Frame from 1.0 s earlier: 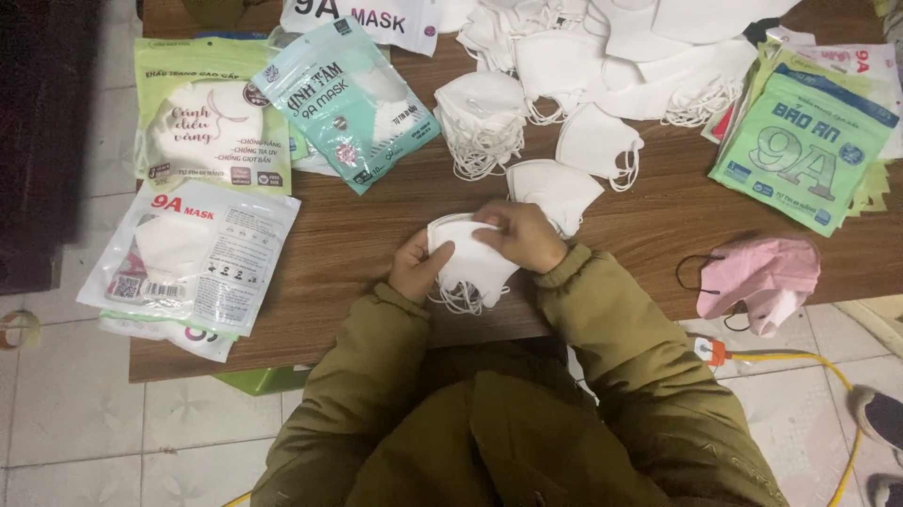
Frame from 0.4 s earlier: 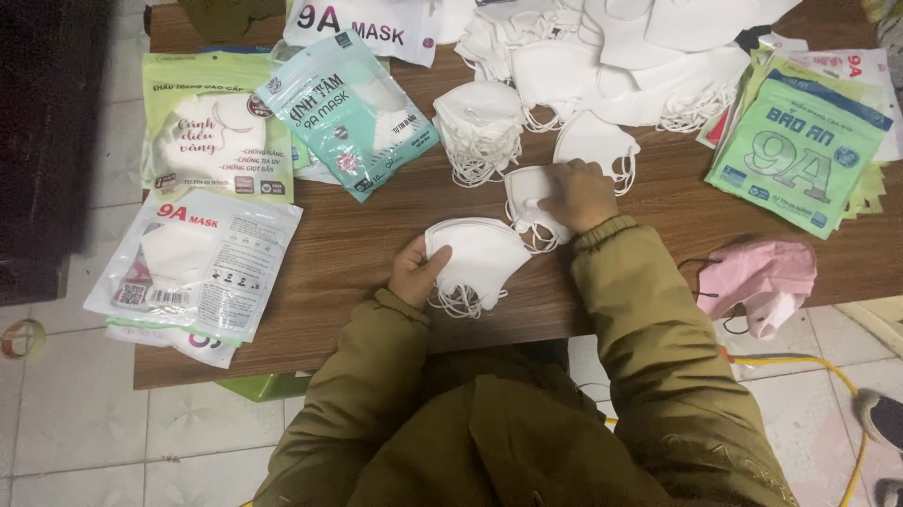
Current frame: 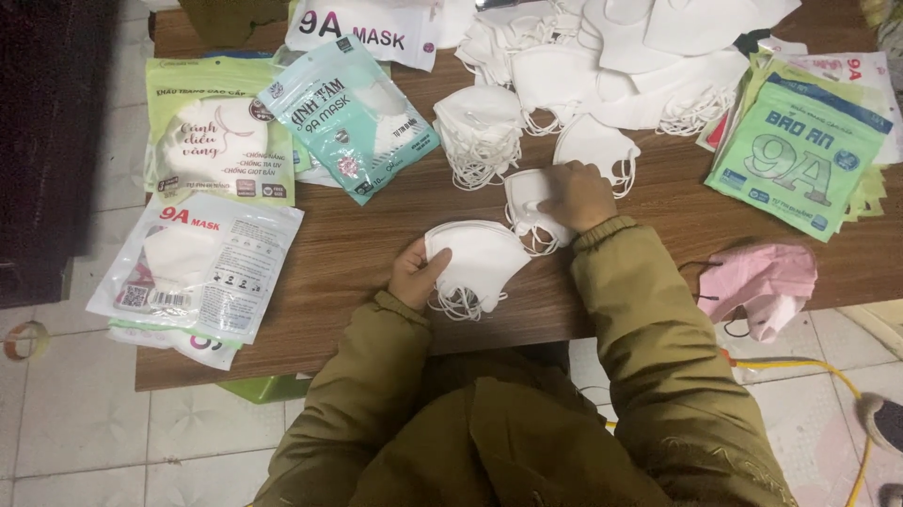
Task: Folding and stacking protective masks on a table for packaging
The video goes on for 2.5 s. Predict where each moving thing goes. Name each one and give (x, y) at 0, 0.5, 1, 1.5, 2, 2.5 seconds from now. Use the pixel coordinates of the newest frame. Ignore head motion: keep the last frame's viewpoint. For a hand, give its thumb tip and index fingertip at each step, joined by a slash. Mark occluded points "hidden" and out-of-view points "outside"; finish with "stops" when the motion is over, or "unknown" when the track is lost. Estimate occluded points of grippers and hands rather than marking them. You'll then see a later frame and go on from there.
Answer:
stack of folded white masks: (476, 262) (476, 261) (475, 261) (462, 267) (465, 263) (450, 263)
single white folded mask: (539, 203) (538, 202) (545, 205) (471, 256) (470, 256) hidden
left hand: (447, 253)/(445, 240) (448, 253)/(445, 238) (448, 251)/(446, 235) (448, 250)/(446, 233) (431, 242)/(443, 233) (424, 250)/(399, 220)
right hand: (539, 206)/(546, 174) (542, 207)/(548, 188) (544, 203)/(555, 172) (471, 252)/(472, 233) (474, 252)/(473, 232) (483, 283)/(463, 250)

